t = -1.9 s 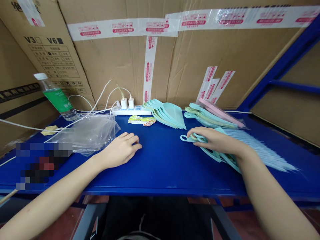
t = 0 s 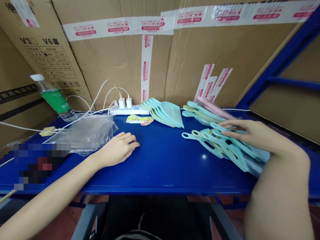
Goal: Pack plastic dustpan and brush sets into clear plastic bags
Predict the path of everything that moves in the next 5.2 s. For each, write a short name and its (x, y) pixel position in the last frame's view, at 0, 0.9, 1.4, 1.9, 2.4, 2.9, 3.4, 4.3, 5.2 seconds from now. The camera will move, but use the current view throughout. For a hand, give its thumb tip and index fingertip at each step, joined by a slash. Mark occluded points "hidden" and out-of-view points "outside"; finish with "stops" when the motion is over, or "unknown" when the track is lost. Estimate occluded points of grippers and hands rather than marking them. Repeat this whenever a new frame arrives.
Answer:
light blue hand brush: (245, 142) (221, 131) (221, 132) (220, 133) (217, 133) (219, 134) (210, 133) (159, 151) (157, 161)
light blue dustpan: (170, 111) (170, 111) (170, 111) (170, 111) (173, 111) (171, 109) (158, 142) (160, 161) (159, 164)
left hand: (134, 147)/(138, 148) (135, 147)/(138, 147) (134, 147)/(138, 147) (144, 138)/(147, 135) (170, 117)/(166, 120) (165, 115)/(163, 117) (150, 156)/(149, 157) (129, 126)/(125, 139) (138, 143)/(141, 145)
right hand: (219, 131)/(214, 129) (193, 129)/(186, 125) (187, 129)/(180, 124) (185, 130)/(178, 125) (181, 134)/(173, 128) (182, 131)/(175, 125) (177, 134)/(168, 126) (132, 146)/(128, 138) (135, 142)/(131, 135)

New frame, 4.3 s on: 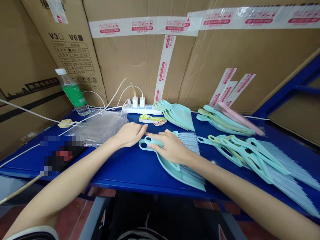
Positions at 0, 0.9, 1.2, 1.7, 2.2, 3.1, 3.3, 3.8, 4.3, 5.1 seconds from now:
light blue hand brush: (176, 152) (175, 161) (173, 161) (175, 160) (176, 160) (173, 160) (173, 160) (167, 154) (161, 155) (162, 155)
light blue dustpan: (176, 162) (177, 165) (177, 164) (178, 164) (180, 164) (177, 162) (177, 163) (170, 157) (166, 158) (165, 158)
left hand: (146, 125)/(140, 137) (155, 142)/(156, 144) (159, 142)/(150, 149) (162, 147)/(151, 153) (162, 149)/(152, 153) (156, 146)/(153, 150) (155, 145)/(153, 149) (149, 146)/(143, 149) (144, 148)/(138, 152) (151, 146)/(138, 150)
right hand: (148, 145)/(143, 136) (154, 141)/(149, 133) (153, 149)/(148, 132) (153, 153)/(147, 135) (154, 149)/(147, 141) (156, 139)/(156, 145) (156, 139)/(156, 145) (165, 130)/(159, 133) (163, 145)/(165, 145) (169, 143)/(174, 144)

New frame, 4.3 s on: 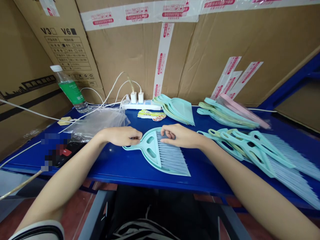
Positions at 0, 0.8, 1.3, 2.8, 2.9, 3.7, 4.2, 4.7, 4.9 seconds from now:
left hand: (141, 143)/(136, 147) (148, 141)/(135, 145) stops
right hand: (161, 140)/(163, 139) (166, 138)/(172, 139) (176, 128)/(174, 130) (167, 133)/(166, 134) (165, 133)/(163, 133) (163, 139)/(169, 137) (164, 127)/(167, 126) (165, 137)/(165, 138) (162, 135)/(168, 136)

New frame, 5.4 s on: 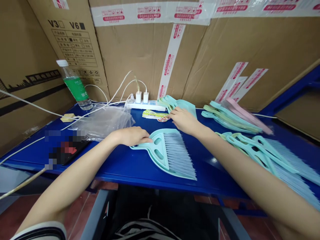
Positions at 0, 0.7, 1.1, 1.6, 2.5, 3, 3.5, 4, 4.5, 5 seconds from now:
yellow printed label card: (157, 115) (174, 115) (170, 140) (173, 144) (180, 153) (180, 149) stops
right hand: (172, 120)/(167, 122) (174, 115)/(168, 120) (174, 150)/(166, 149) (174, 154)/(163, 138) (179, 168)/(164, 139) (179, 167)/(164, 136) (177, 176)/(163, 140) (172, 161)/(162, 138) (173, 167)/(162, 141) (175, 147)/(166, 133)

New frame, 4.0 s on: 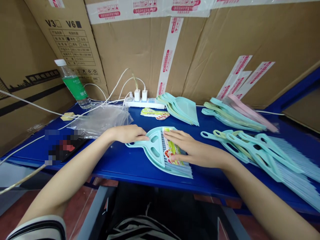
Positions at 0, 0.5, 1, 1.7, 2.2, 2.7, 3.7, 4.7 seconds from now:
light blue hand brush: (162, 149) (162, 149) (162, 148) (163, 146) (167, 145) (167, 145) (166, 145) (165, 138)
light blue dustpan: (165, 153) (165, 153) (165, 152) (166, 150) (170, 148) (170, 149) (169, 148) (168, 141)
yellow printed label card: (173, 146) (173, 148) (173, 148) (173, 147) (177, 145) (178, 146) (177, 145) (175, 139)
left hand: (150, 140)/(139, 144) (150, 140)/(139, 144) (150, 140)/(140, 145) (152, 133)/(145, 137) (155, 133)/(150, 137) (154, 135)/(154, 132) (153, 132)/(155, 130) (151, 128)/(153, 125)
right hand: (167, 159)/(159, 136) (168, 164)/(158, 139) (170, 145)/(163, 131) (172, 128)/(167, 127) (176, 125)/(171, 125) (176, 125)/(171, 125) (177, 125)/(171, 122) (172, 131)/(169, 126)

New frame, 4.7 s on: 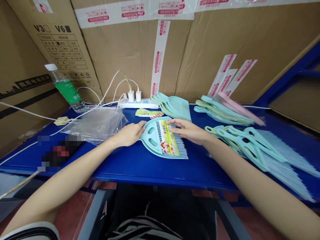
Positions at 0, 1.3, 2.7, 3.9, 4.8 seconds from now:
right hand: (166, 130)/(163, 126) (167, 130)/(160, 124) (167, 128)/(160, 122) (170, 127)/(162, 119) (172, 129)/(163, 122)

